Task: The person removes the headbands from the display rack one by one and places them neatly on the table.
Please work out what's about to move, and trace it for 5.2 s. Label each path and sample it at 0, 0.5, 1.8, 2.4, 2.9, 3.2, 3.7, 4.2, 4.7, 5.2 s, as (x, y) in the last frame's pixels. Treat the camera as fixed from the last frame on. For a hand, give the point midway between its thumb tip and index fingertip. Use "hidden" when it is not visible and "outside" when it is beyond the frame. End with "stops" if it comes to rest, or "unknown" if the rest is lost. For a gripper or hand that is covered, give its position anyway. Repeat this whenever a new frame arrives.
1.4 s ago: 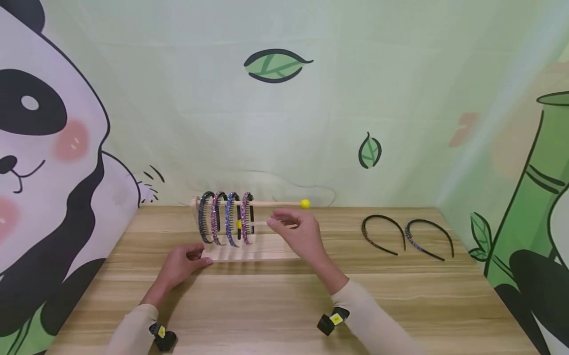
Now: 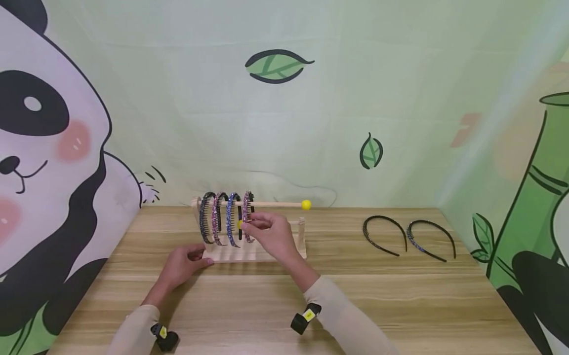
pink rhinestone headband: (247, 215) (250, 214) (254, 204) (264, 199) (279, 194) (288, 191) (303, 192) (315, 194) (324, 194) (328, 200)
right hand: (245, 217) (247, 217) (252, 208) (261, 203) (273, 198) (281, 196) (294, 194) (305, 194) (311, 195) (313, 198)

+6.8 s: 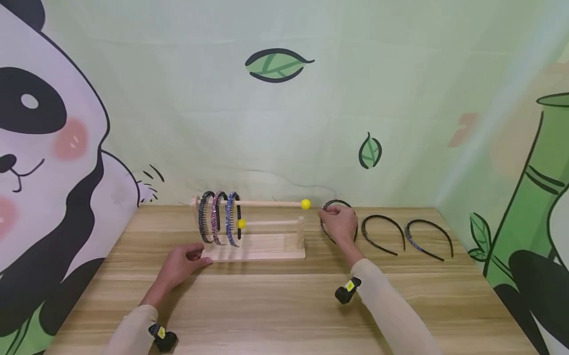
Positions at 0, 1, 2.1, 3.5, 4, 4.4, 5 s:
right hand: (315, 208) (313, 215) (315, 214) (321, 195) (309, 195) (291, 200) (257, 211)

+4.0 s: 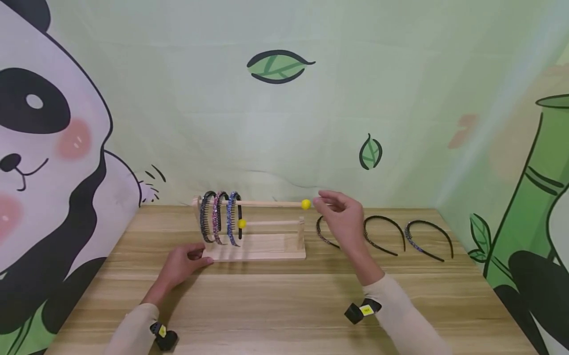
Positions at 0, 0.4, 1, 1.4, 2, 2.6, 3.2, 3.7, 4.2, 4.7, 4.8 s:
blue rhinestone headband: (233, 217) (233, 217) (233, 217) (233, 217) (233, 217) (233, 216) (235, 212) (236, 207) (240, 201) (250, 197) (254, 197)
right hand: (310, 195) (292, 200) (258, 211) (239, 216) (231, 211) (231, 211) (234, 210) (235, 206) (240, 202) (248, 200) (252, 199)

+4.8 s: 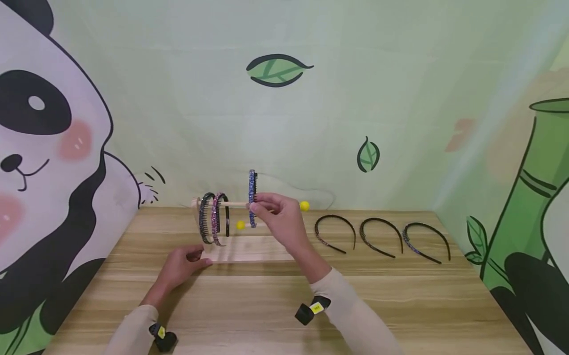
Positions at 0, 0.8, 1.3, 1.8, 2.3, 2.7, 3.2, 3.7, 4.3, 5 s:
blue rhinestone headband: (252, 198) (282, 196) (296, 196) (305, 196) (321, 196) (339, 200) (363, 208) (390, 219) (419, 236) (444, 259)
right hand: (250, 200) (279, 195) (291, 195) (300, 194) (313, 195) (326, 200) (346, 206) (366, 215) (387, 228) (410, 247)

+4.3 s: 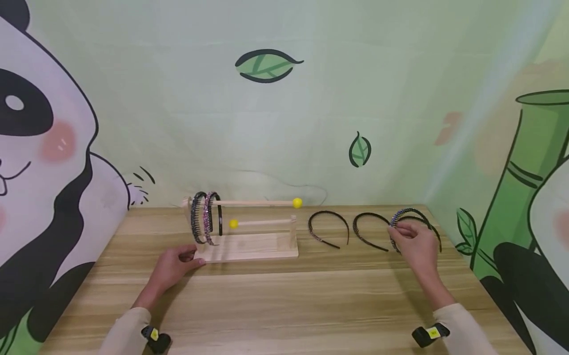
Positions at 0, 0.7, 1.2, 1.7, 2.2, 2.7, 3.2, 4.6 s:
blue rhinestone headband: (411, 230) (435, 252) (448, 266) (455, 275) (454, 279) stops
right hand: (380, 223) (402, 240) (415, 251) (418, 256) (414, 259) (413, 261) (414, 257) (330, 210)

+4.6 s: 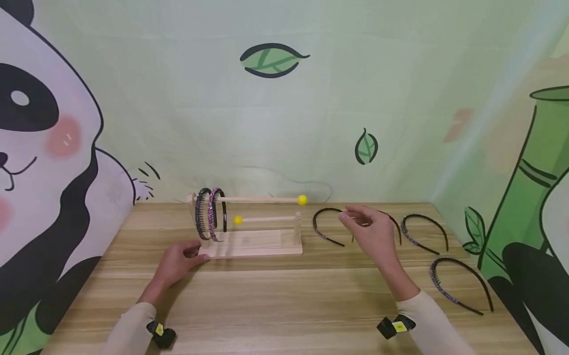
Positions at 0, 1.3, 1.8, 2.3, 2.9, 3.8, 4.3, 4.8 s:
pink rhinestone headband: (216, 213) (216, 213) (216, 213) (216, 213) (215, 213) (216, 208) (220, 199) (229, 190)
right hand: (335, 208) (261, 202) (235, 205) (222, 206) (212, 206) (216, 203) (220, 195) (229, 188)

